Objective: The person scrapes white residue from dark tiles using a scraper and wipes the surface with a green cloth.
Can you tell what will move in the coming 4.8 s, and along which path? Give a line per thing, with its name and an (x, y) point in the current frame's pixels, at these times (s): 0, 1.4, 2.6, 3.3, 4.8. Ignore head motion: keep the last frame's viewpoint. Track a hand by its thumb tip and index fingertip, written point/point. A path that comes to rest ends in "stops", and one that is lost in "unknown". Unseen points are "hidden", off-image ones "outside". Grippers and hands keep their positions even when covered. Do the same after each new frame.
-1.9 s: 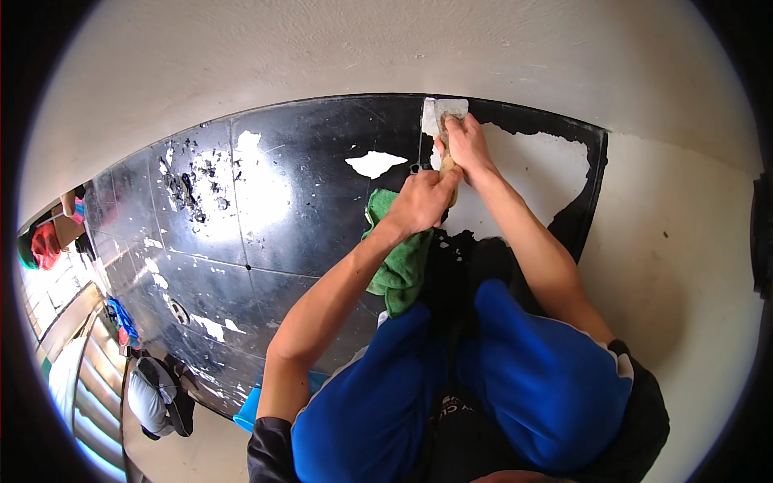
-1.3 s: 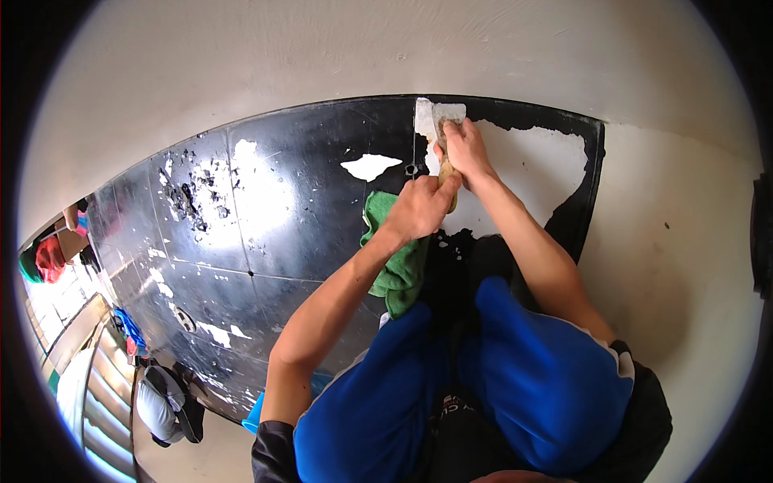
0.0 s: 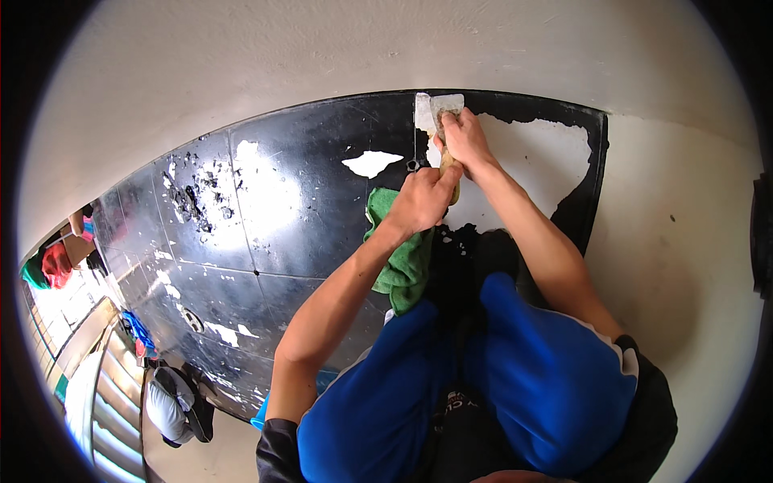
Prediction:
metal scraper with wooden handle: (449, 146) (449, 147) (441, 143) (446, 148) (430, 144)
left hand: (454, 175)/(455, 186) (453, 168)/(448, 193) (442, 171)/(448, 177) (446, 173)/(450, 176) (432, 159)/(423, 188)
right hand: (446, 116)/(444, 125) (444, 112)/(444, 123) (438, 110)/(439, 121) (443, 112)/(443, 123) (431, 106)/(427, 117)

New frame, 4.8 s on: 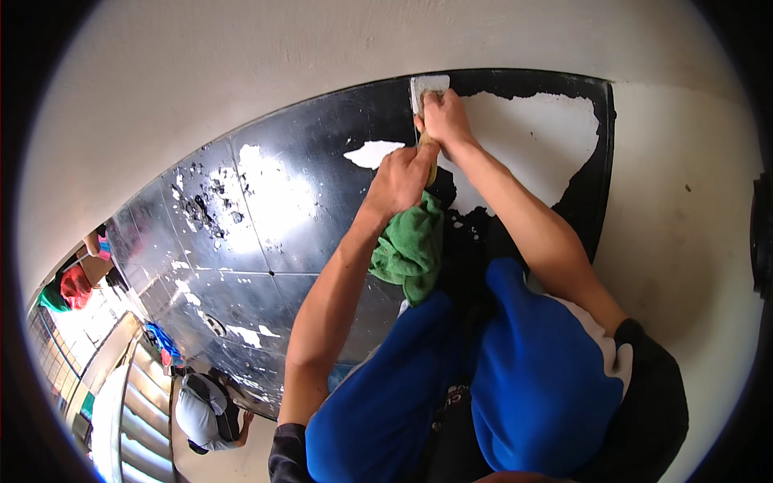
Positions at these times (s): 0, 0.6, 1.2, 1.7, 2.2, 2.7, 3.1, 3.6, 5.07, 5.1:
metal scraper with wooden handle: (430, 128) (457, 145) (453, 133) (453, 134) (455, 134) (457, 134) (452, 131) stops
left hand: (431, 144)/(426, 174) (457, 174)/(459, 195) (456, 154)/(457, 195) (456, 152)/(458, 196) (457, 155)/(461, 194) (458, 154)/(460, 196) (454, 152)/(458, 195) stops
right hand: (427, 90)/(425, 102) (447, 106)/(445, 114) (446, 95)/(447, 107) stops

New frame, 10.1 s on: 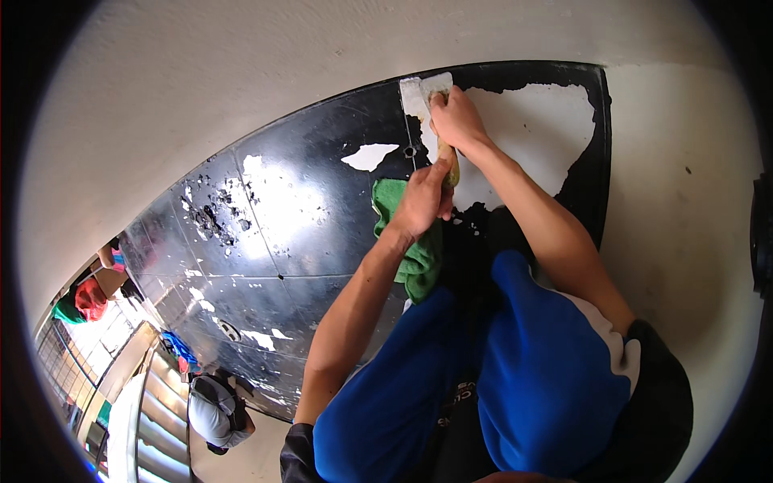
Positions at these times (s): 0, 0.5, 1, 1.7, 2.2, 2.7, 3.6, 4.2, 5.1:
metal scraper with wooden handle: (444, 129) (444, 130) (490, 161) (518, 176) (514, 168) (509, 164) (453, 144) (463, 133) (471, 152)
green cloth: (408, 239) (408, 239) (405, 226) (417, 124) (306, 159) (338, 140) (358, 156) (361, 164) (424, 214)
left hand: (444, 154)/(452, 191) (445, 155)/(451, 195) (445, 250)/(438, 213) (446, 115)/(444, 82) (333, 134)/(321, 110) (352, 123)/(347, 101) (391, 167)/(384, 143) (405, 174)/(387, 144) (466, 122)/(483, 134)
right hand: (435, 95)/(441, 103) (433, 95)/(439, 102) (477, 133)/(479, 138) (510, 169)/(501, 162) (504, 160)/(495, 154) (502, 167)/(492, 148) (454, 137)/(445, 132) (466, 177)/(470, 131) (477, 217)/(466, 176)

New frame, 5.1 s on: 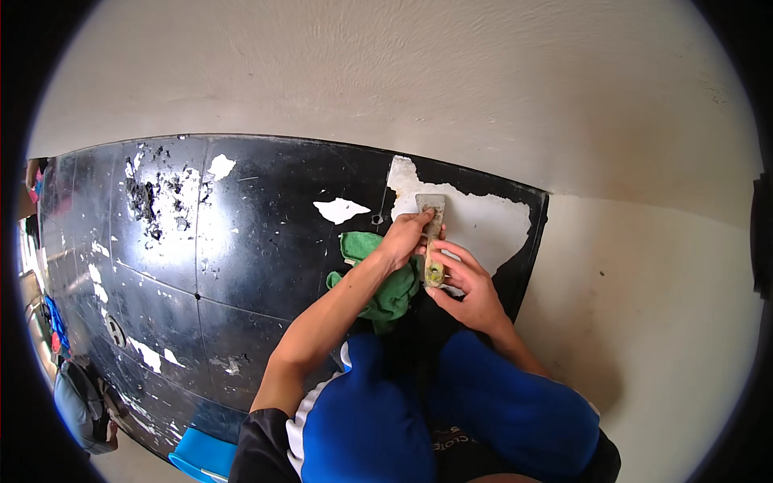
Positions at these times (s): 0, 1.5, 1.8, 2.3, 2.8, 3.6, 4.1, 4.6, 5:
metal scraper with wooden handle: (432, 235) (434, 226) (433, 227) (434, 224) (434, 227) (438, 221) (423, 219) (434, 234) (453, 232)
left hand: (431, 210)/(440, 224) (433, 200)/(441, 213) (432, 200)/(440, 211) (431, 198)/(439, 211) (431, 198)/(439, 210) (435, 194)/(444, 209) (423, 196)/(434, 207) (433, 207)/(441, 224) (418, 264)/(419, 251)
right hand: (432, 289)/(431, 254) (425, 265)/(425, 233) (424, 265)/(424, 235) (422, 262)/(425, 232) (426, 262)/(427, 234) (362, 276)/(357, 256) (411, 267)/(411, 232) (440, 250)/(421, 252) (454, 236)/(458, 219)

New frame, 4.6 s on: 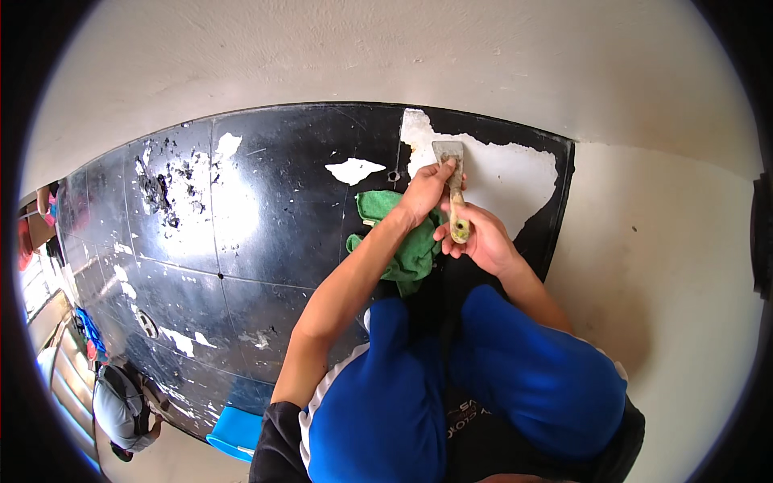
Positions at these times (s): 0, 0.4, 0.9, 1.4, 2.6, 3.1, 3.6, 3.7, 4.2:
metal scraper with wooden handle: (455, 187) (476, 184) (465, 176) (464, 174) (451, 180) stops
left hand: (452, 160)/(463, 177) (439, 220)/(440, 206) (401, 272)/(399, 247) (401, 272)/(398, 247) unknown
right hand: (461, 204)/(443, 207) (477, 188)/(480, 171) (468, 184)/(473, 157) (466, 185)/(469, 156) (446, 173)/(434, 179) (443, 169)/(434, 171) (444, 168)/(435, 164) (443, 172)/(435, 170) (438, 172)/(432, 174)

